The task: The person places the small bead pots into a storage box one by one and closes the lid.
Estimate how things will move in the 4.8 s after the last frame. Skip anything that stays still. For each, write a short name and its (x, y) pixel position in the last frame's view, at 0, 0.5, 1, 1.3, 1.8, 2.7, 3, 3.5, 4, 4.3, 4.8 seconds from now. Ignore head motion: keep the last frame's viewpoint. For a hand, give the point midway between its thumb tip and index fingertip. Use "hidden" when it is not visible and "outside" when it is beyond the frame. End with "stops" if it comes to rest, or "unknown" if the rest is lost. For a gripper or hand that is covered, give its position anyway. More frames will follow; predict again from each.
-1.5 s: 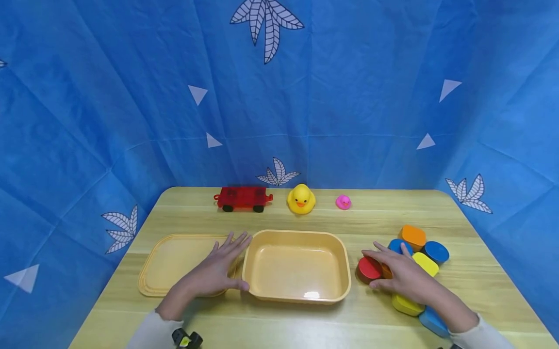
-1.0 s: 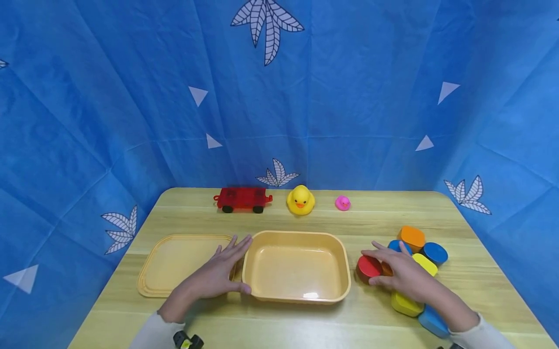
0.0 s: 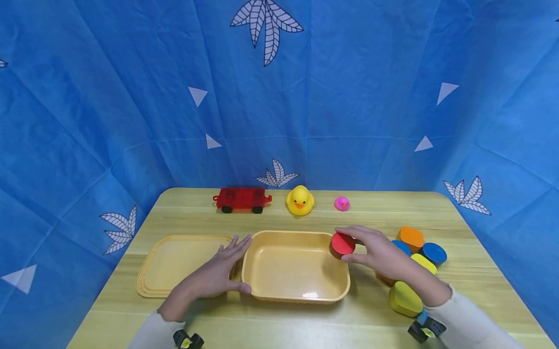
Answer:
red round bead pot: (342, 245) (313, 246) (289, 248) (277, 250) (265, 253) stops
right hand: (339, 243) (312, 244) (288, 247) (275, 248) (263, 253) (264, 252) (268, 250) (286, 246) (310, 248) (326, 249) (360, 250)

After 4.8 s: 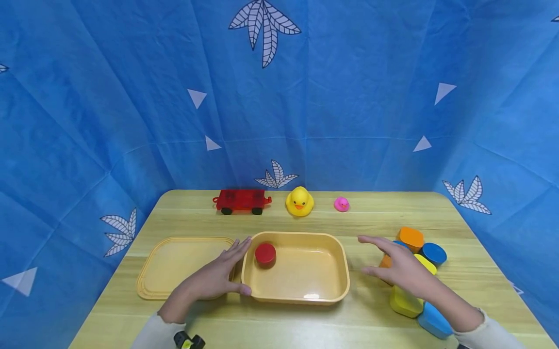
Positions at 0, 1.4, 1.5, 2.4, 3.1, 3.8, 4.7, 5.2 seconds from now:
orange square bead pot: (386, 264) (391, 267) (391, 267) (381, 261) (366, 247) (331, 243) (296, 251) (290, 253)
right hand: (359, 250) (381, 263) (381, 262) (376, 255) (363, 242) (330, 240) (293, 249) (287, 251)

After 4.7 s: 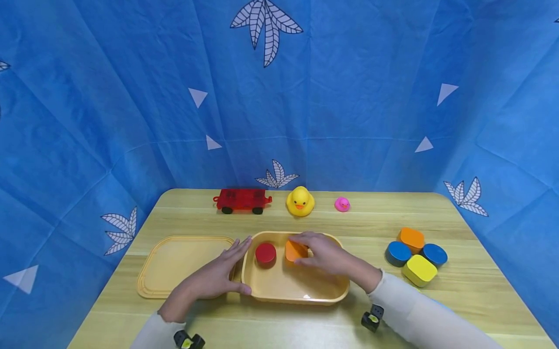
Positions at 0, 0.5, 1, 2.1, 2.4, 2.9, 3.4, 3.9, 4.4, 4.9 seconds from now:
right hand: (294, 249) (287, 251) (286, 251) (297, 246) (306, 244) (321, 243) (346, 239) (374, 239) (391, 245) (390, 249)

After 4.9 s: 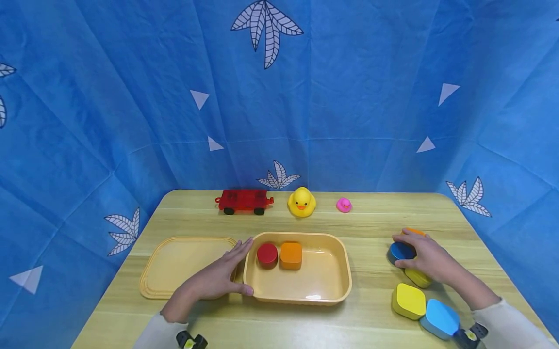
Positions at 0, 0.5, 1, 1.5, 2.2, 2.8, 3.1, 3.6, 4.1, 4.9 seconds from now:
blue round bead pot: (402, 253) (399, 252) (390, 248) (376, 246) (346, 241) (323, 249) (317, 252) (309, 254) stops
right hand: (392, 250) (392, 249) (384, 243) (370, 241) (342, 239) (320, 246) (314, 250) (305, 253) stops

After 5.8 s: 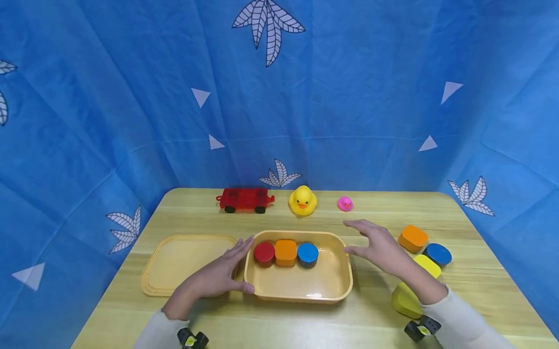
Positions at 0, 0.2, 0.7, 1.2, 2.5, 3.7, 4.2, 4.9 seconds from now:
orange square bead pot: (413, 238) (413, 238) (413, 238) (412, 238) (383, 228) (334, 247) (330, 255) (329, 255)
right hand: (346, 234) (364, 227) (400, 221) (406, 231) (378, 225) (328, 246) (324, 252) (323, 252)

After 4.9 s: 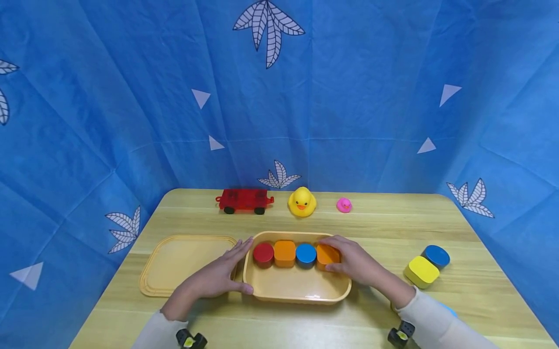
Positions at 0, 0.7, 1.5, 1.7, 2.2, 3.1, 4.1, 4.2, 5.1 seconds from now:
yellow square bead pot: (403, 303) (403, 303) (403, 303) (403, 303) (403, 303) (408, 300) (374, 273) (368, 271) (309, 267)
right hand: (322, 254) (332, 250) (363, 252) (375, 260) (394, 284) (397, 298) (364, 268) (359, 267) (303, 263)

